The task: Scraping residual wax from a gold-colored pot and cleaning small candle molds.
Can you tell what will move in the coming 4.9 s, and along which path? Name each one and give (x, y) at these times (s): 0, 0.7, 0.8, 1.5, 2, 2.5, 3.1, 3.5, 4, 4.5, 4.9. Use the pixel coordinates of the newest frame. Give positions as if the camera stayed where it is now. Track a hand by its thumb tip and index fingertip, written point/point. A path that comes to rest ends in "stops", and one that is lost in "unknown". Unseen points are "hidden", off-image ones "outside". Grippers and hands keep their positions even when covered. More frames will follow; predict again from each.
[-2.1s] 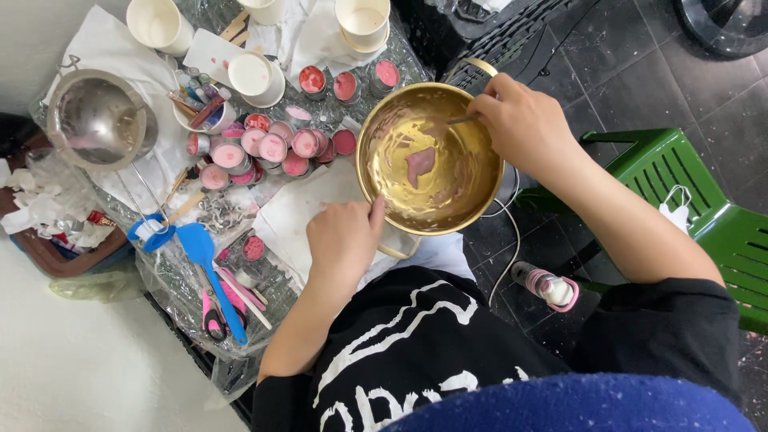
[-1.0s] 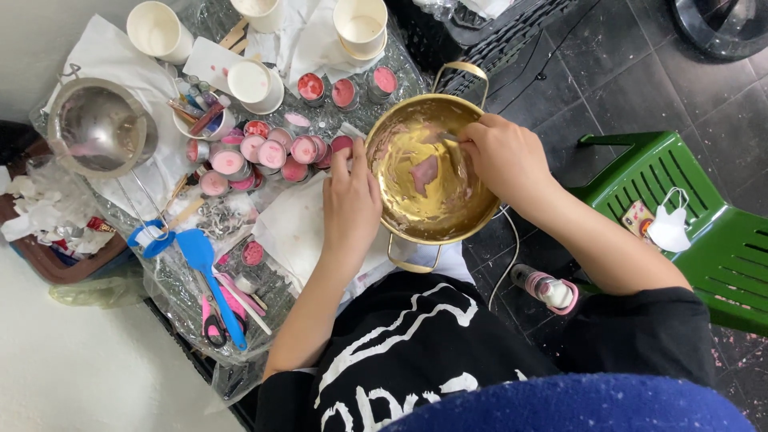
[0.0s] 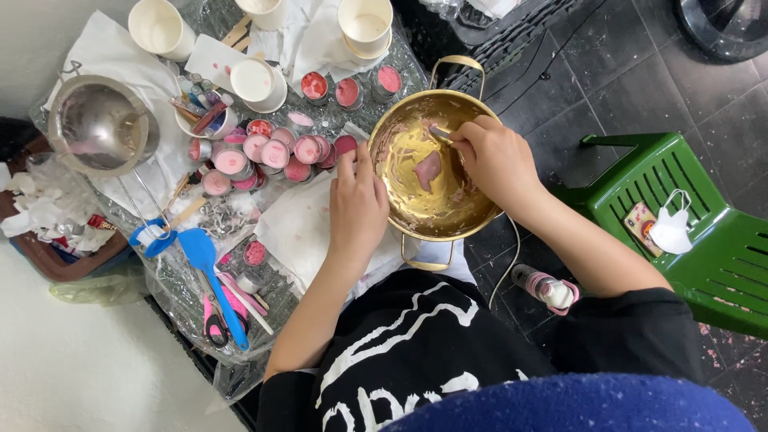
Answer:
small metal scraper: (443, 134) (445, 130) (441, 127) (430, 120) (443, 125) (434, 121) (419, 126) (415, 127) (409, 124) (407, 129) (393, 150)
right hand: (458, 143)/(457, 139) (458, 137)/(457, 132) (456, 133)/(455, 127) (443, 122)/(443, 118) (455, 124)/(456, 125) (450, 125)/(449, 123) (431, 127)/(430, 124) (428, 122)/(428, 122) (425, 121)/(422, 118) (419, 128)/(417, 125) (408, 151)/(405, 145)

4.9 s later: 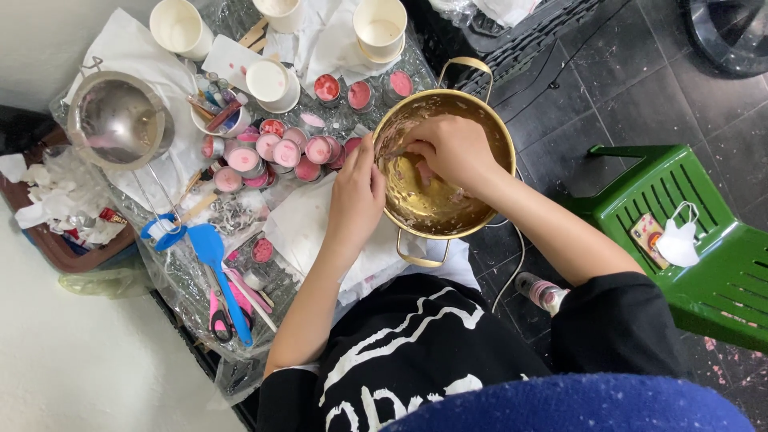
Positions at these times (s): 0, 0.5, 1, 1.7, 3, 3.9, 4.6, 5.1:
small metal scraper: (400, 149) (405, 140) (402, 140) (413, 129) (396, 140) (408, 126) (397, 128) (397, 128)
right hand: (415, 150)/(412, 144) (421, 138)/(418, 135) (417, 136)/(413, 133) (424, 130)/(422, 124) (409, 142)/(403, 138) (419, 129)/(416, 125) (412, 128)/(408, 124) (409, 127)/(407, 124)

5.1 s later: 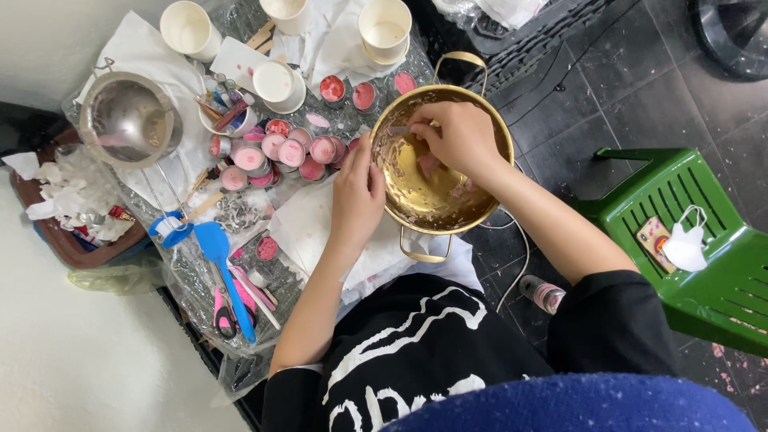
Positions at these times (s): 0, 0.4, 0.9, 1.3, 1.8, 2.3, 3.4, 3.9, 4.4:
small metal scraper: (403, 130) (405, 134) (395, 148) (392, 142) (398, 138) (421, 145) (467, 159) (457, 136) (452, 127)
left hand: (373, 166)/(367, 128) (374, 168)/(367, 130) (372, 167)/(366, 129) (371, 166)/(366, 129) (372, 166)/(367, 128) (377, 169)/(370, 134) (385, 177)/(374, 141) (377, 174)/(372, 138) (392, 193)/(380, 175)
right hand: (415, 129)/(413, 126) (418, 134)/(415, 133) (410, 148)/(405, 144) (407, 145)/(402, 139) (412, 136)/(409, 133) (425, 149)/(430, 139) (451, 172)/(488, 153) (469, 133)/(472, 127) (479, 143)/(457, 123)

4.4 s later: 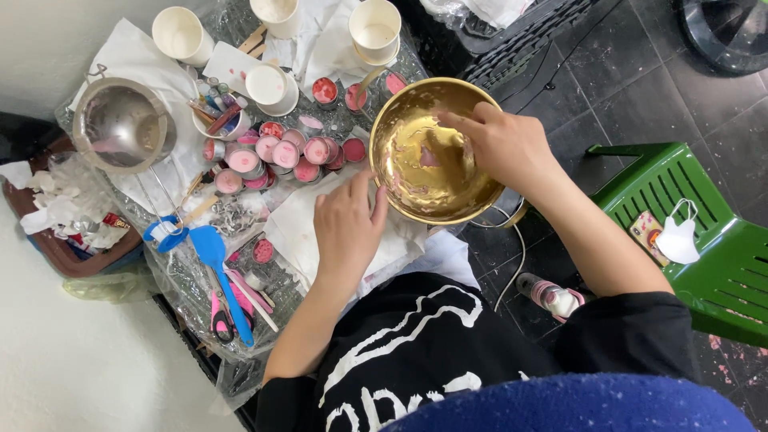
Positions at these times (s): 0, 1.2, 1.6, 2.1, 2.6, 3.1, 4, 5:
gold two-handled pot: (439, 151) (444, 161) (446, 159) (447, 160) (448, 155) (448, 152) (448, 156) (450, 162)
small metal scraper: (440, 122) (420, 137) (420, 153) (415, 154) (413, 140) (412, 136) (433, 132) (443, 135)
left hand: (383, 191)/(370, 174) (379, 174)/(370, 132) (380, 175)/(372, 137) (382, 179)/(373, 141) (384, 179)/(374, 142) (386, 180)/(375, 141) stops
right hand: (468, 137)/(446, 119) (438, 146)/(431, 139) (439, 159)/(433, 154) (435, 162)/(431, 157) (430, 159)/(424, 146) (434, 154)/(423, 141) (452, 147)/(441, 139) (460, 143)/(456, 141)

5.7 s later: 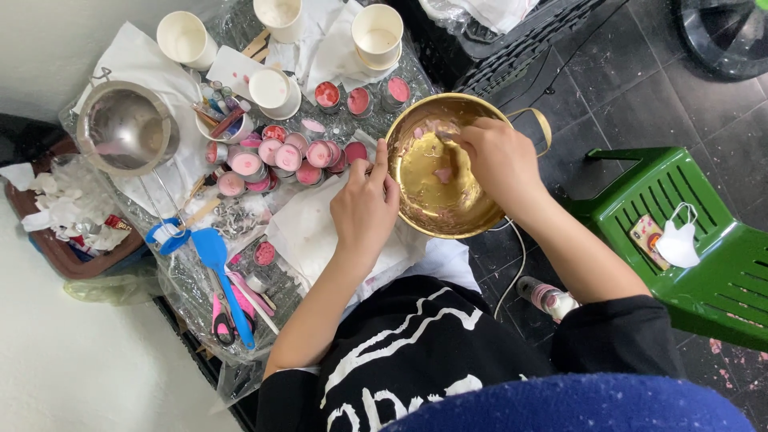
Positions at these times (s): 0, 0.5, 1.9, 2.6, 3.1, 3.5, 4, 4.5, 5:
small metal scraper: (448, 136) (462, 137) (462, 131) (438, 135) (415, 148) (438, 129) (444, 129) (445, 131) (412, 145)
right hand: (461, 143)/(459, 141) (470, 143)/(468, 142) (469, 139)/(466, 133) (457, 137)/(451, 136) (436, 151)/(430, 148) (452, 132)/(445, 131) (460, 134)/(456, 131) (463, 135)/(457, 132) (438, 146)/(432, 140)

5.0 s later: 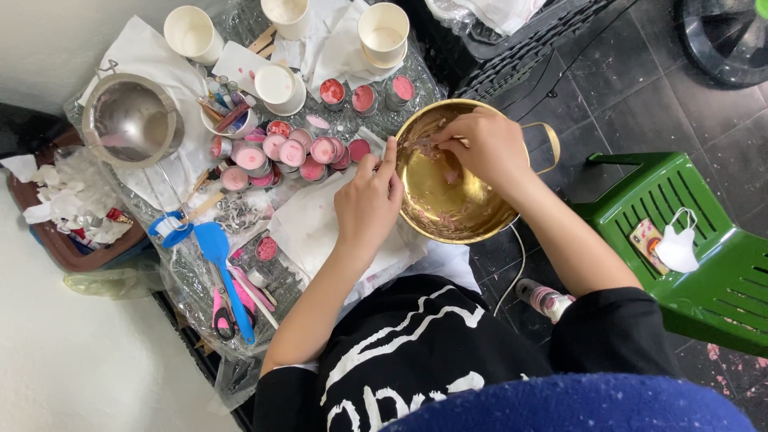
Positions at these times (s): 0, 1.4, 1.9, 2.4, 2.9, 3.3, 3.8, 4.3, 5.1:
small metal scraper: (420, 143) (424, 143) (417, 154) (453, 127) (448, 130) (448, 129) (448, 130) (443, 130) (427, 164)
right hand: (446, 145)/(440, 138) (447, 145)/(442, 141) (436, 160)/(430, 152) (464, 134)/(460, 128) (461, 135)/(457, 131) (464, 135)/(461, 130) (464, 136)/(460, 132) (456, 137)/(448, 130) (448, 167)/(441, 160)

